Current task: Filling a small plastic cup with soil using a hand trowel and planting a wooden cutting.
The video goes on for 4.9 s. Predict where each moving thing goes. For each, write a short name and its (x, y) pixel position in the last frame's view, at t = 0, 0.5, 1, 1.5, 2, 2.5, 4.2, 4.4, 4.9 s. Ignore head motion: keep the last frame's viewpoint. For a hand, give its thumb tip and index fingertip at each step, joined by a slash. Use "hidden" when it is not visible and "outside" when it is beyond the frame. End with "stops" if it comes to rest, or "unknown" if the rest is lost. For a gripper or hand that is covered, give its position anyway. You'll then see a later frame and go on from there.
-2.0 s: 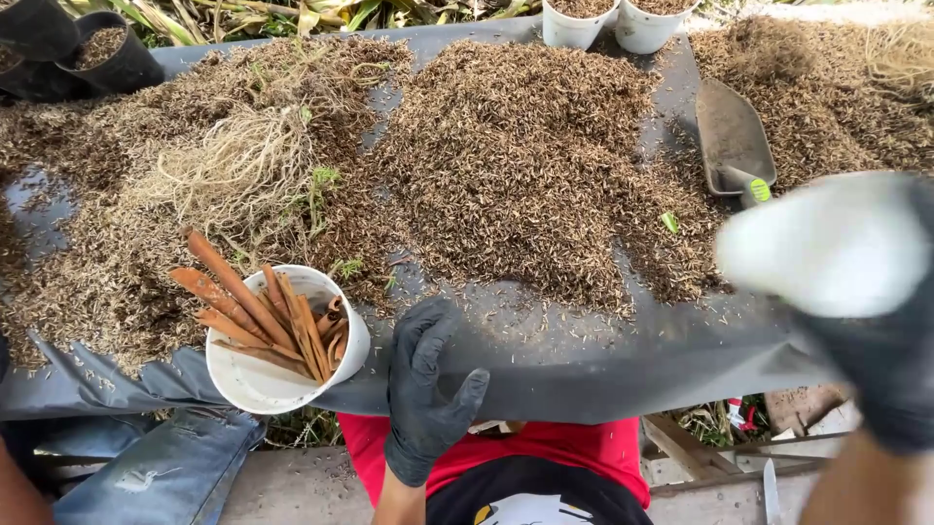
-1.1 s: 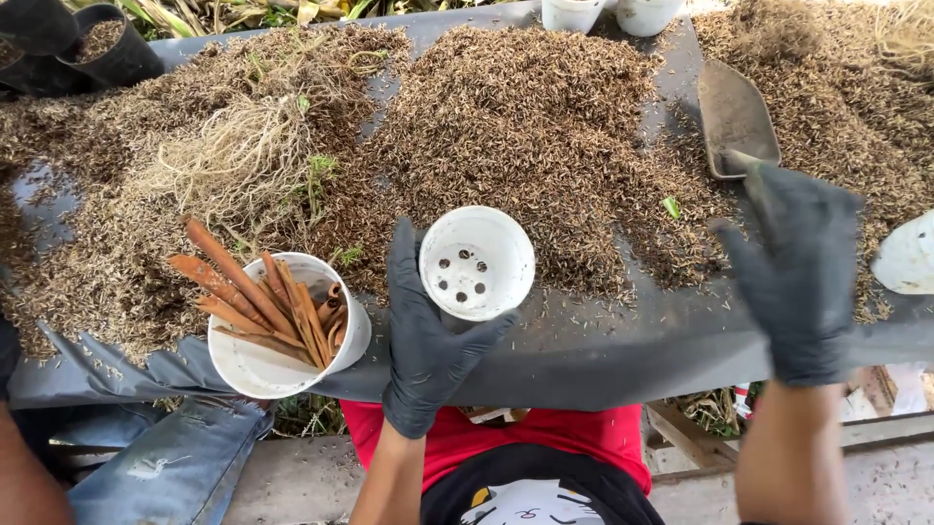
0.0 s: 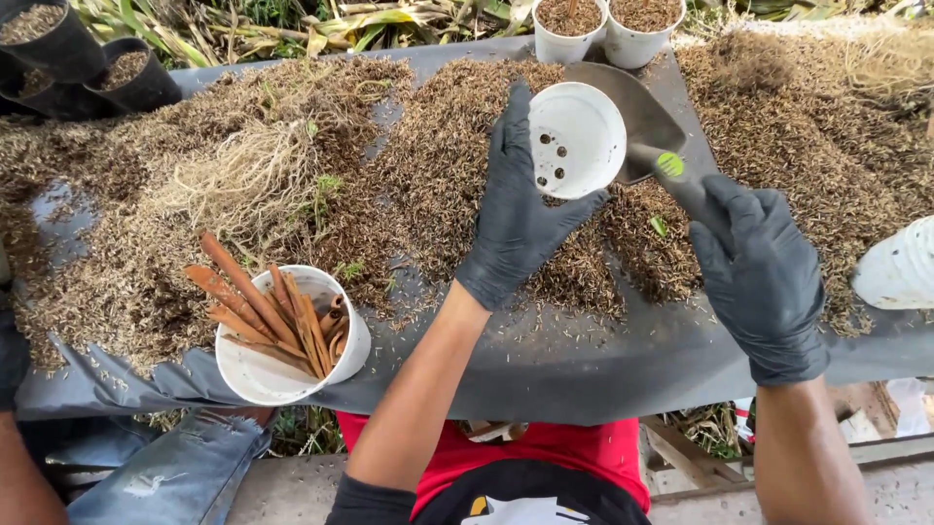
small white plastic cup with drainage holes: (572, 140) (556, 154) (544, 163) (565, 151) (570, 139) (567, 124) (463, 320) (458, 335) (478, 326)
metal hand trowel with grey and green handle: (654, 152) (647, 147) (660, 144) (659, 139) (676, 129) (721, 116) hidden (708, 359) (647, 272)
left hand: (600, 192)/(512, 86) (579, 208)/(498, 110) (568, 216)/(480, 119) (582, 207)/(500, 107) (588, 207)/(511, 115) (590, 181)/(511, 105) (503, 344)/(410, 280) (497, 355)/(403, 297) (514, 357)/(428, 293)
right hand: (699, 224)/(720, 174) (692, 224)/(714, 175) (705, 217)/(738, 178) (705, 226)/(738, 178) (722, 220)/(755, 171) (758, 196)/(799, 152) unknown

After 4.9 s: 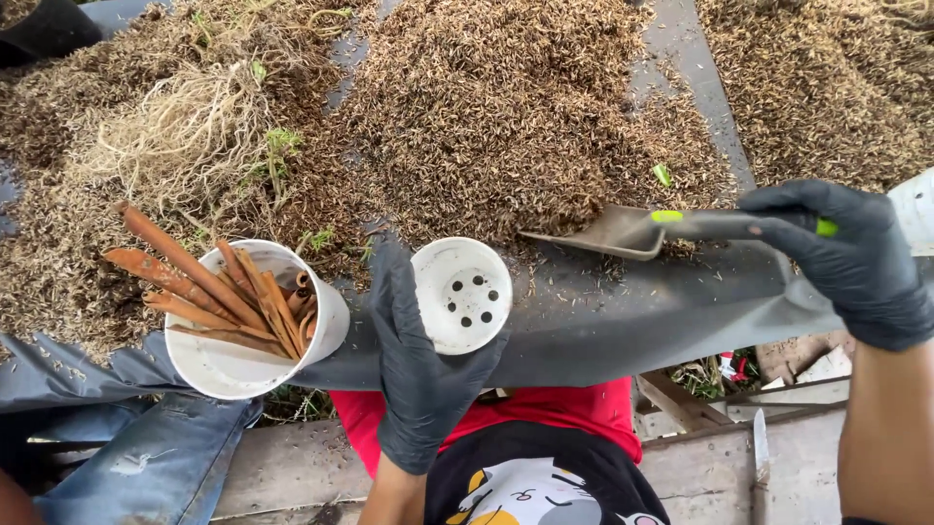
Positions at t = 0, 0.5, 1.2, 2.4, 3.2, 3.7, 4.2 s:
small white plastic cup with drainage holes: (460, 296) (465, 297) (465, 294) (474, 283) (483, 249) (484, 253) (475, 252)
metal hand trowel with grey and green handle: (649, 226) (690, 224) (625, 210) (647, 197) (655, 204) (608, 216) (562, 196)
left hand: (502, 327)/(399, 263) (513, 333)/(383, 271) (506, 332)/(381, 257) (512, 324)/(385, 257) (520, 281)/(401, 222) (524, 286)/(420, 226) (518, 282)/(395, 220)
right hand: (760, 233)/(756, 204) (802, 256)/(809, 210) (690, 264)/(688, 207) (720, 248)/(726, 193) (771, 226)/(755, 159) (843, 88)/(749, 97) (774, 147)/(639, 142)

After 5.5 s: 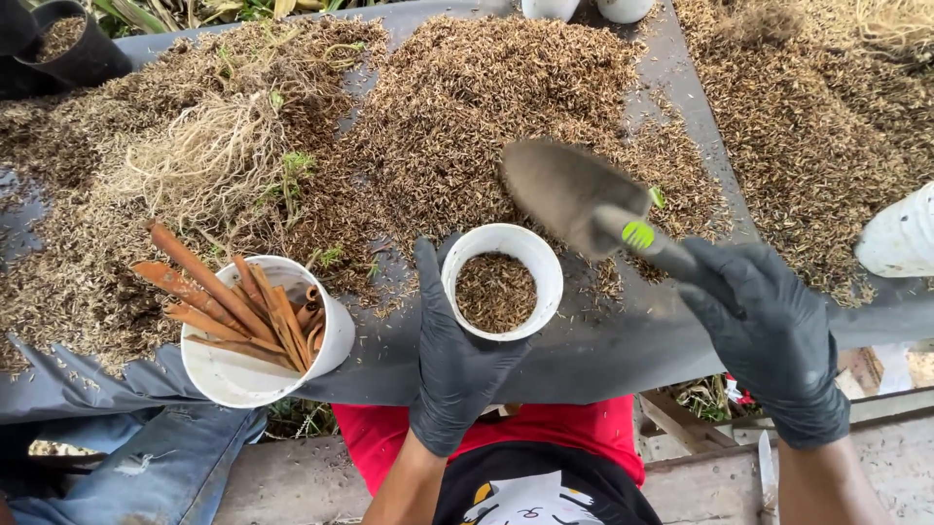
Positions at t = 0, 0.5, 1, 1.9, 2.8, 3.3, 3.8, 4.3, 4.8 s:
small white plastic cup with drainage holes: (501, 281) (491, 286) (494, 293) (495, 299) (492, 298) (491, 298) (474, 295) (463, 293) (462, 283)
metal hand trowel with grey and green handle: (611, 219) (795, 217) (730, 213) (625, 207) (632, 204) (633, 214) (655, 223) (591, 244) (558, 229)
left hand: (541, 319)/(421, 242) (524, 323)/(421, 256) (530, 332)/(430, 263) (530, 334)/(431, 267) (529, 333)/(428, 267) (530, 333)/(428, 267) (513, 330)/(397, 266) (508, 313)/(384, 268) (506, 312)/(381, 260)
right hand: (686, 288)/(695, 240) (863, 258)/(882, 223) unknown

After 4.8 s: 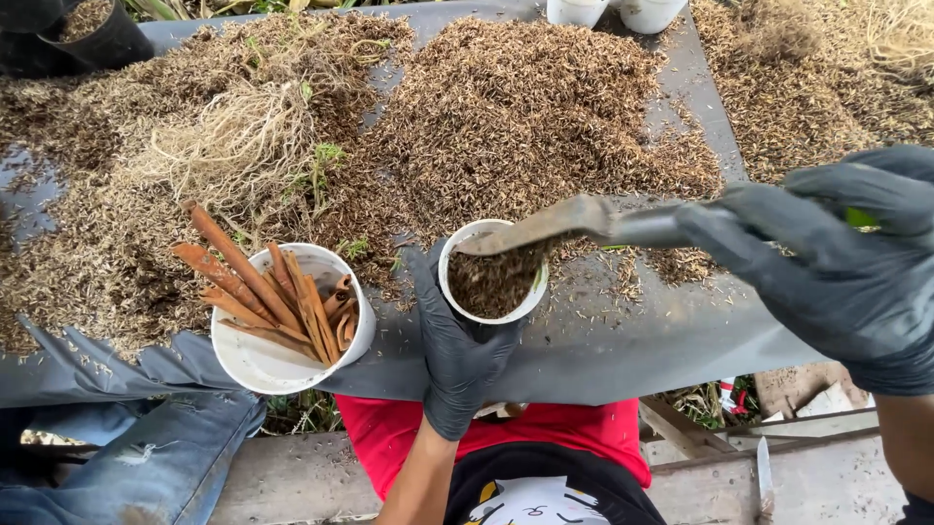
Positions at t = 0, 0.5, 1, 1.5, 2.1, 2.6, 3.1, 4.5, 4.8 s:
small white plastic cup with drainage holes: (493, 271) (487, 276) (499, 275) (515, 279) (511, 287) (505, 284) stops
metal hand trowel with grey and green handle: (591, 222) (626, 224) (656, 192) (667, 205) (657, 234) (686, 238) (801, 212) (668, 217) (647, 260)
left hand: (534, 303)/(415, 246) (521, 309)/(423, 254) (528, 313)/(434, 257) (539, 322)/(447, 257) (546, 319)/(447, 261) (532, 321)/(447, 259) (532, 321)/(451, 260) (525, 328)/(441, 264) (539, 313)/(439, 264)
right hand: (684, 214)/(697, 212) (717, 248)/(734, 205) (729, 245)/(752, 200) (738, 259)/(759, 220) (730, 286)/(739, 253) (762, 306)/(776, 271) (877, 265)/(885, 231) (762, 257)/(760, 205) (762, 274)/(745, 219)

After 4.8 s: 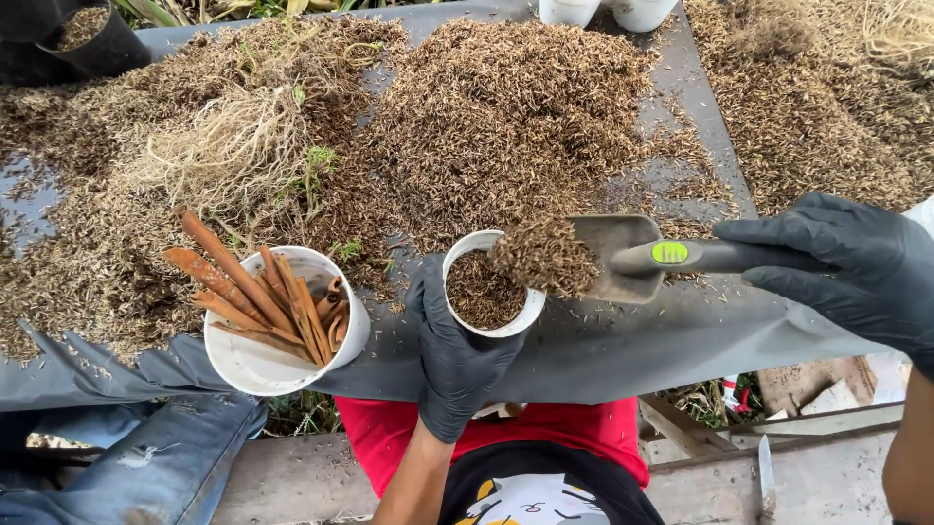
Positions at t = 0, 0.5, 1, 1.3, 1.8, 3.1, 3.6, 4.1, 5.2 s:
metal hand trowel with grey and green handle: (636, 258) (604, 230) (626, 203) (608, 236) (619, 218) (653, 228) (643, 255) (656, 234) hidden
left hand: (529, 312)/(427, 265) (524, 310)/(434, 253) (516, 315)/(419, 264) (519, 314)/(422, 264) (518, 314)/(416, 263) (518, 319)/(425, 262) (529, 314)/(444, 260) (530, 311)/(450, 278) (512, 313)/(433, 249)
right hand: (751, 271)/(733, 216) (717, 265)/(684, 195) (727, 253)/(734, 201) (710, 277)/(714, 227) (704, 285)/(714, 237) (732, 298)/(752, 252) (733, 321)/(744, 275) (731, 312)/(744, 271) unknown

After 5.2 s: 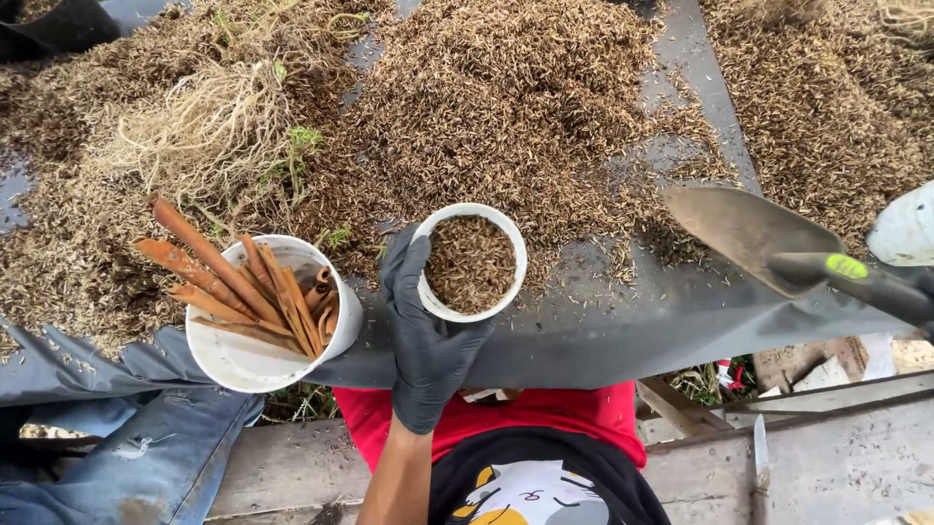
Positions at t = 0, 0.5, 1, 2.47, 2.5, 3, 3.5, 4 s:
small white plastic cup with drainage holes: (470, 262) (460, 262) (466, 261) (578, 204) (578, 204) (584, 190) (576, 194) (574, 206)
metal hand trowel with grey and green handle: hidden (697, 262) (607, 196) (689, 194) (688, 193) (767, 147) (731, 160) (708, 177)
left hand: (507, 301)/(423, 235) (498, 296)/(414, 241) (501, 294)/(418, 242) (612, 234)/(512, 158) (615, 233)/(516, 157) (616, 232)/(524, 154) (606, 235)/(507, 159) (602, 251)/(519, 158)

